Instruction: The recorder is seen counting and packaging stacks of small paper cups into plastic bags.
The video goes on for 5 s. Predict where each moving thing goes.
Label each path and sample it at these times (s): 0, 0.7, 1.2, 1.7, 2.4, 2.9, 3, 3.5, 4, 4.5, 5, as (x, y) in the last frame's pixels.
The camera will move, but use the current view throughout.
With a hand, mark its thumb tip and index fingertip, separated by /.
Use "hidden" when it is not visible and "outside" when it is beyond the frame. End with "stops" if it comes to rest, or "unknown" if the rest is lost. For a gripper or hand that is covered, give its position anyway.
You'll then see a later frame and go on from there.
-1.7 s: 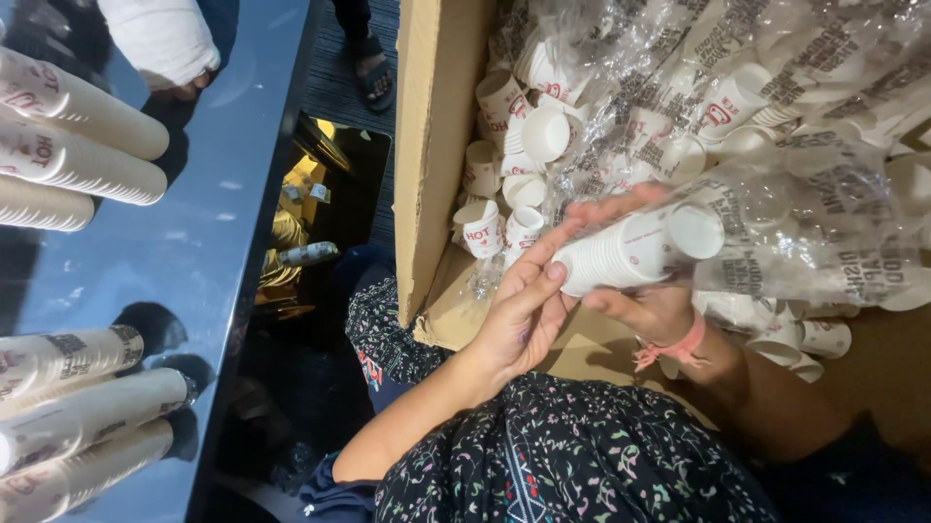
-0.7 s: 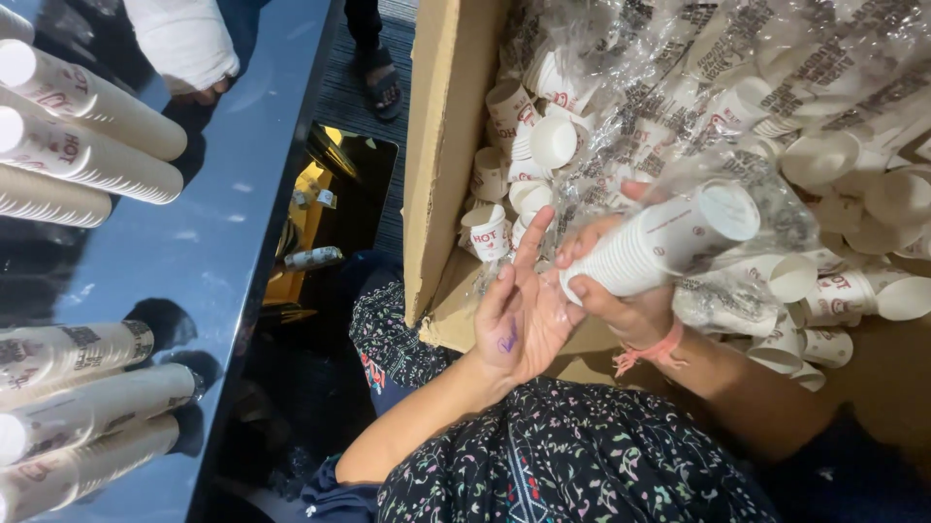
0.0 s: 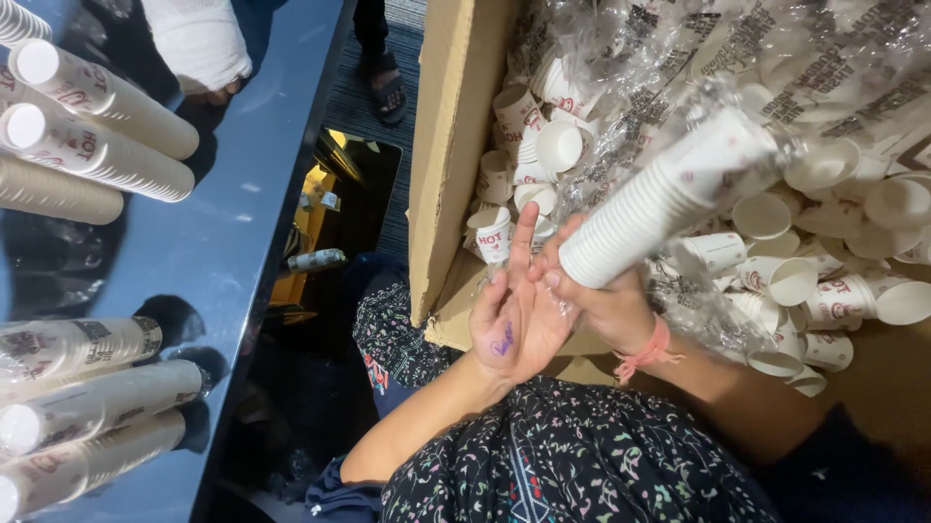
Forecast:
stack of paper cups in a clear plastic bag: (662, 200) (563, 238) (547, 231) (539, 230) (548, 252) (402, 436) (270, 463) (124, 284) (104, 301) stops
left hand: (494, 269)/(535, 203) (624, 333)/(593, 257) (567, 296)/(551, 231) (556, 291)/(548, 231) (585, 321)/(587, 301) (456, 369)/(433, 321) (322, 331)/(253, 340) (209, 277)/(77, 318) (250, 289)/(116, 356) (350, 296)/(228, 301) (169, 177)/(46, 208)
right hand: (553, 279)/(565, 237) (610, 307)/(612, 251) (583, 310)/(581, 281) (574, 320)/(575, 291) (568, 335)/(606, 221) (534, 339)/(555, 304) (536, 319)/(548, 284) (527, 289)/(520, 280) (575, 233)/(562, 198) (554, 238)/(546, 196) (545, 239)/(537, 205)

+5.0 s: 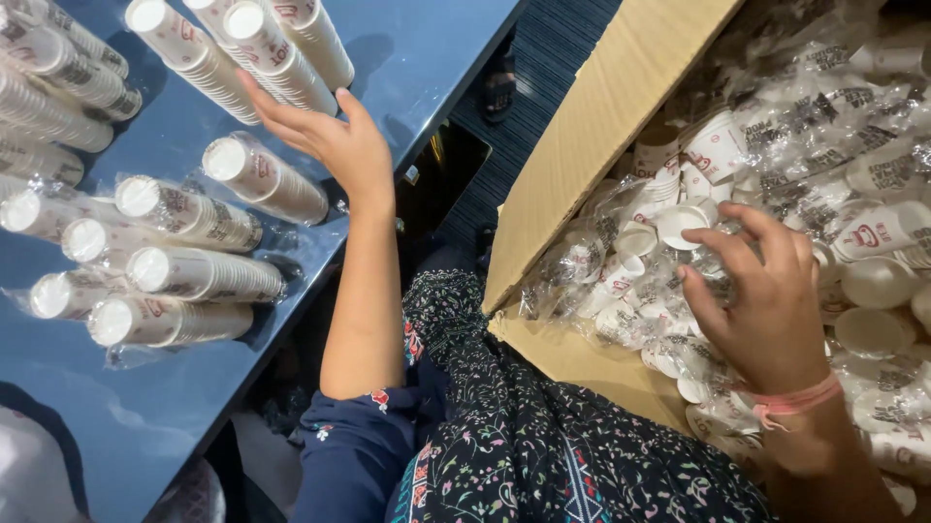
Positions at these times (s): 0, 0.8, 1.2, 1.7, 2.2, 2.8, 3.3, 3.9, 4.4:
stack of white paper cups: (281, 61) (320, 84) (512, 207) (823, 253) (813, 252) (770, 314) (750, 352) (763, 345) (769, 337)
clear printed plastic bag: hidden hidden hidden hidden (666, 269) (654, 284) (650, 298) (652, 282) (682, 279)
left hand: (342, 89)/(241, 79) (364, 112)/(289, 90) (565, 232)/(541, 159) (670, 324)/(675, 236) (636, 274)/(648, 253) (653, 315)/(657, 328) (653, 354)/(662, 359) (665, 358)/(654, 361) (664, 329)/(667, 279)
right hand: (687, 270)/(695, 234) (654, 292)/(655, 253) (658, 306)/(702, 242) (696, 314)/(727, 265) (746, 309)/(814, 225) (784, 364)/(786, 269) (806, 398)/(747, 311) (817, 387)/(772, 301) (810, 381)/(767, 285)

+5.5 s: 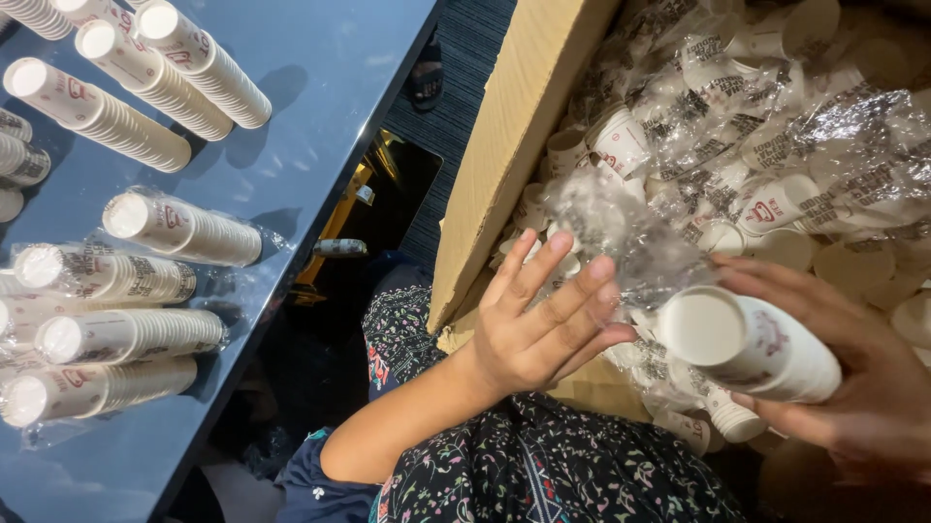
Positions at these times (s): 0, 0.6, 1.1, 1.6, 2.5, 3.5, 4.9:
stack of white paper cups: (754, 344) (794, 378) (832, 410) (674, 305) (670, 346) (578, 271) (574, 269)
clear printed plastic bag: (626, 244) (773, 282) (638, 197) (513, 214) (423, 214) (527, 156) (561, 162)
left hand: (630, 334)/(609, 288) (602, 294)/(681, 216) (505, 385)/(500, 139) (455, 195)/(533, 147) (441, 233)/(440, 141) (617, 290)/(557, 191) (597, 278)/(573, 187)

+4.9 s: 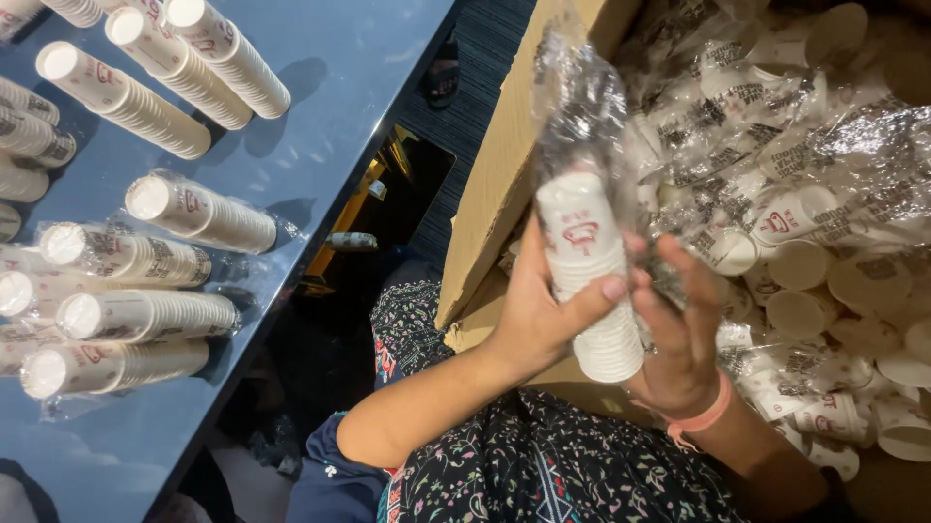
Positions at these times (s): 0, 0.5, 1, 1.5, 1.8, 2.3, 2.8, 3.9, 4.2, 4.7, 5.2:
stack of white paper cups: (591, 276) (643, 267) (649, 250) (659, 261) (686, 231) (698, 235) (706, 237) (703, 251) (677, 252) (677, 213) (604, 238)
clear printed plastic bag: (582, 167) (646, 171) (654, 185) (669, 174) (692, 198) (706, 193) (709, 223) (706, 244) (679, 248) (677, 213) (607, 235)
left hand: (615, 286)/(593, 194) (663, 372)/(587, 223) (639, 332)/(662, 321) (675, 374)/(715, 354) (661, 354)/(698, 345) (684, 388)/(706, 381) (649, 359)/(626, 277) (651, 388)/(666, 378) (658, 398)/(665, 380) (656, 403)/(645, 373) (575, 293)/(610, 236)
right hand: (577, 340)/(614, 305) (655, 310)/(708, 298) (652, 302)/(705, 321) (669, 317)/(753, 321) (654, 319)/(689, 325) (676, 339)/(709, 317) (665, 304)/(731, 314) (664, 285)/(707, 302) (667, 278)/(707, 304) (686, 283)/(715, 313) (615, 327)/(649, 333)

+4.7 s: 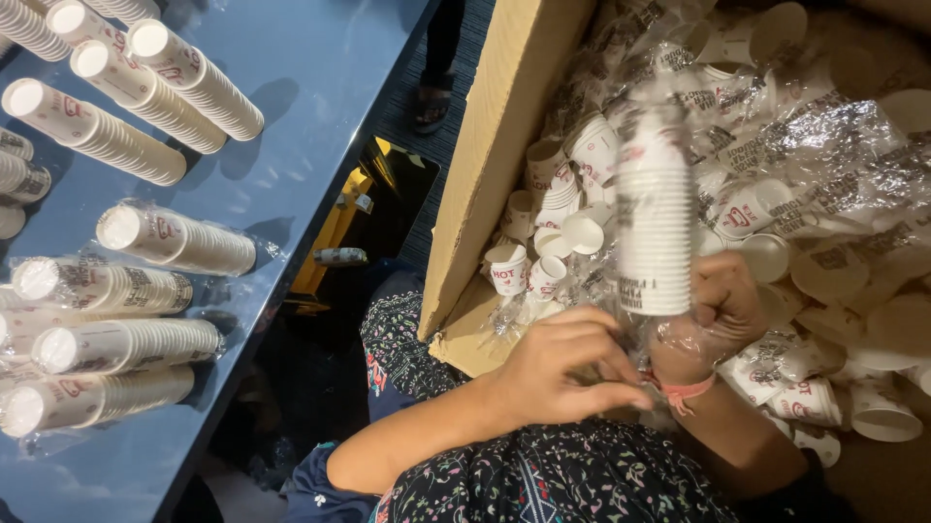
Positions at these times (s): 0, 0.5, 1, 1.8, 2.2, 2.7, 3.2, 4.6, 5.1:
stack of white paper cups: (655, 215) (584, 243) (596, 247) (587, 279) (592, 297) (639, 294) (595, 240) (564, 242) (572, 246)
clear printed plastic bag: (655, 215) (586, 240) (596, 243) (587, 279) (592, 297) (639, 294) (595, 240) (564, 242) (572, 246)
left hand: (642, 404)/(629, 375) (558, 299)/(586, 242) (591, 327)/(610, 266) (613, 351)/(547, 240) (628, 381)/(626, 341) (636, 372)/(644, 284) (602, 331)/(612, 286) (555, 288)/(548, 249) (562, 296)/(553, 249)
right hand: (668, 284)/(698, 312) (599, 331)/(632, 335) (613, 304)/(633, 304) (573, 363)/(610, 359) (621, 313)/(653, 338) (571, 333)/(583, 375) (600, 324)/(630, 294) unknown

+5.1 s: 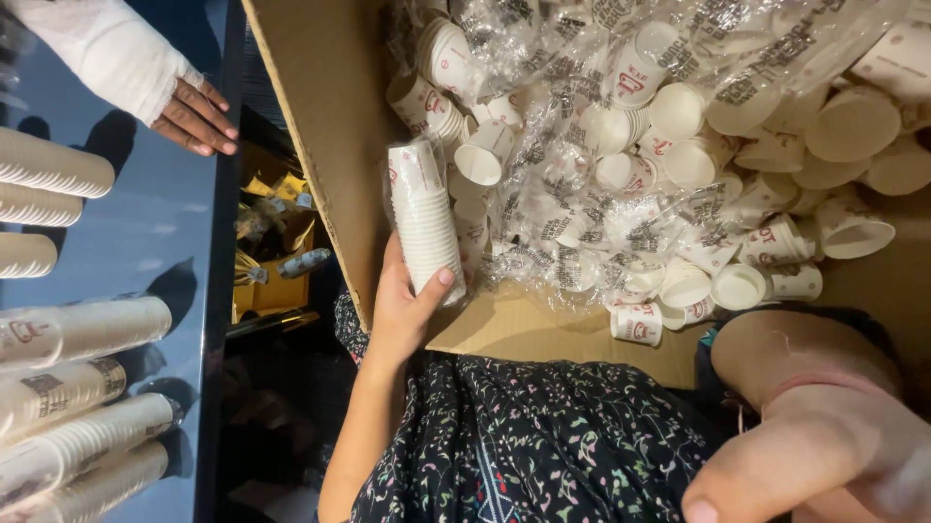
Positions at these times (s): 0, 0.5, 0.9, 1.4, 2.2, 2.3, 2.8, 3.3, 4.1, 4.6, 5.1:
stack of white paper cups: (425, 222) (427, 221) (405, 282) (149, 496) (117, 494) (115, 495) (90, 507) stops
clear printed plastic bag: (425, 222) (427, 221) (405, 282) (149, 496) (117, 494) (115, 495) (90, 507) stops
stack of white paper cups: (41, 160) (41, 160) (41, 160) (41, 160) (41, 160) (41, 160) (41, 160) (41, 160) (41, 160) (41, 160) (46, 181)
left hand: (451, 269)/(434, 221) (454, 273)/(441, 229) (449, 310)/(420, 257) (190, 433)/(124, 492) (179, 433)/(140, 509) (179, 428)/(131, 517) (255, 395)/(216, 442) (180, 312)/(94, 326) (53, 172)/outside outside (103, 168)/(39, 171)

